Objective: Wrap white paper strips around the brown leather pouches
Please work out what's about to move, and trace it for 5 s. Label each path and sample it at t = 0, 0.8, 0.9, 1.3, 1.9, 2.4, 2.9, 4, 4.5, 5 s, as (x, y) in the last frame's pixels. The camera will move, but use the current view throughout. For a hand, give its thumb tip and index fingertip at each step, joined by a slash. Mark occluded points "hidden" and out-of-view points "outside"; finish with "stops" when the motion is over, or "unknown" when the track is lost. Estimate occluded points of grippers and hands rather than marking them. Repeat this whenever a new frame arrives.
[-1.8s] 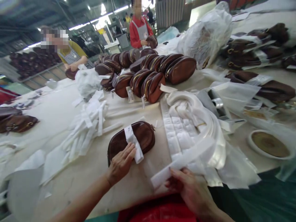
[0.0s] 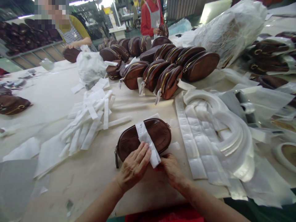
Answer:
long white wrapping strip: (144, 136) (145, 143) (146, 143) (145, 142) (145, 142) (144, 141) (143, 140) (147, 153) (149, 160) (142, 141)
short white padding strip: (170, 149) hidden hidden hidden hidden hidden (151, 157) stops
left hand: (147, 160)/(151, 152) (145, 161)/(150, 154) (148, 162)/(151, 153) (147, 162)/(150, 155) (147, 164)/(150, 156) (146, 163)/(149, 155) (151, 157)/(151, 151) (152, 157)/(151, 154) (149, 158)/(151, 154) (145, 168)/(150, 159)
right hand: (153, 157)/(154, 161) (155, 159)/(151, 154) (155, 158)/(151, 153) (153, 160)/(148, 155) (152, 159)/(148, 157) (151, 157)/(150, 158) (151, 158)/(149, 156) (161, 192)/(154, 192) (165, 204)/(156, 203) (144, 140)/(140, 146)

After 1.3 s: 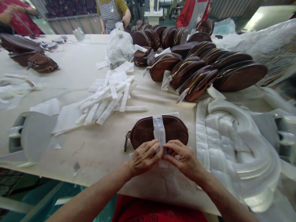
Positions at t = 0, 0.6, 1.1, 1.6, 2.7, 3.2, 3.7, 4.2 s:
long white wrapping strip: (160, 136) (160, 136) (159, 134) (159, 133) (160, 147) (161, 154) (159, 133) (157, 125)
left hand: (158, 155)/(163, 150) (157, 157)/(162, 150) (156, 156)/(161, 149) (164, 152)/(165, 146) (164, 151)/(163, 149) (161, 152)/(164, 149) (154, 160)/(160, 153) (163, 144)/(163, 144)
right hand: (165, 156)/(161, 149) (164, 154)/(159, 151) (163, 152)/(161, 152) (163, 152)/(160, 150) (167, 188)/(159, 185) (173, 200)/(162, 196) (162, 133)/(157, 137) (161, 129)/(158, 131)

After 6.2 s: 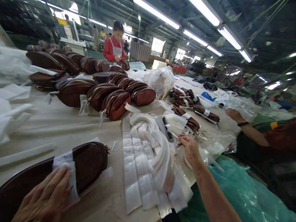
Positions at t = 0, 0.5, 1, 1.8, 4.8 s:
long white wrapping strip: hidden hidden (62, 171) (66, 166) hidden
right hand: (179, 137)/(180, 141) (181, 155)/(182, 157) (116, 174)/(117, 173) (67, 153)/(68, 147) (156, 98)/(154, 99)

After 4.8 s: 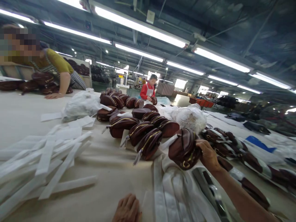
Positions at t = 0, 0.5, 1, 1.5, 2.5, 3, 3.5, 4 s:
brown leather zip pouch: (185, 149) outside outside outside outside outside outside outside
short white padding strip: (65, 186) (65, 186) (65, 186) (65, 186) (65, 186) (60, 188) (90, 214) outside
left hand: (136, 207)/(138, 204) outside outside outside outside outside outside outside
right hand: (197, 148)/(195, 149) outside outside outside (117, 206)/(117, 215) (74, 189)/(71, 184) (107, 216)/(113, 207) outside

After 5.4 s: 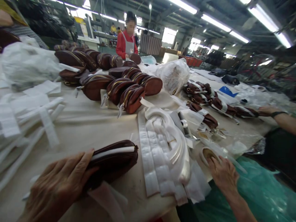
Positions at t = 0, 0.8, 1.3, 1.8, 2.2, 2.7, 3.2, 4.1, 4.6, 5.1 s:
brown leather zip pouch: (95, 170) (95, 171) (91, 175) (92, 178) (92, 179) (101, 181) (92, 187) (100, 175) (104, 174) (103, 175)
short white padding strip: (95, 158) (87, 164) (81, 168) (77, 173) (78, 172) (76, 184) (73, 156) hidden hidden hidden
long white wrapping strip: (147, 157) (144, 155) (137, 144) (86, 129) (30, 220) (51, 213) (56, 193) (77, 146) (83, 154) (84, 161)
left hand: (91, 167)/(93, 152) (93, 168)/(89, 154) (92, 169)/(88, 154) (92, 175)/(86, 159) (91, 174)/(91, 153) (84, 185)/(91, 166) (76, 163)/(90, 149) unknown
right hand: (212, 159)/(210, 158) (141, 132)/(142, 137) (141, 136)/(146, 133) (110, 139)/(109, 130) (86, 154)/(85, 158) (98, 162)/(101, 160) (102, 198)/(104, 193) (95, 152)/(105, 137) (98, 157)/(101, 152) (100, 163)/(103, 163)

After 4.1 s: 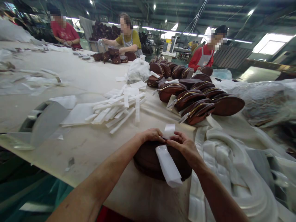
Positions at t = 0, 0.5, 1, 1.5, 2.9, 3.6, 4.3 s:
long white wrapping strip: (169, 131) (165, 138) (163, 143) (166, 144) (164, 147) (164, 149) (163, 158)
right hand: (167, 141)/(171, 133) (167, 146)/(167, 144) (163, 151)/(164, 153) (166, 150)/(167, 153) (167, 164)/(160, 161) (171, 168)/(162, 163) (181, 193)/(175, 179)

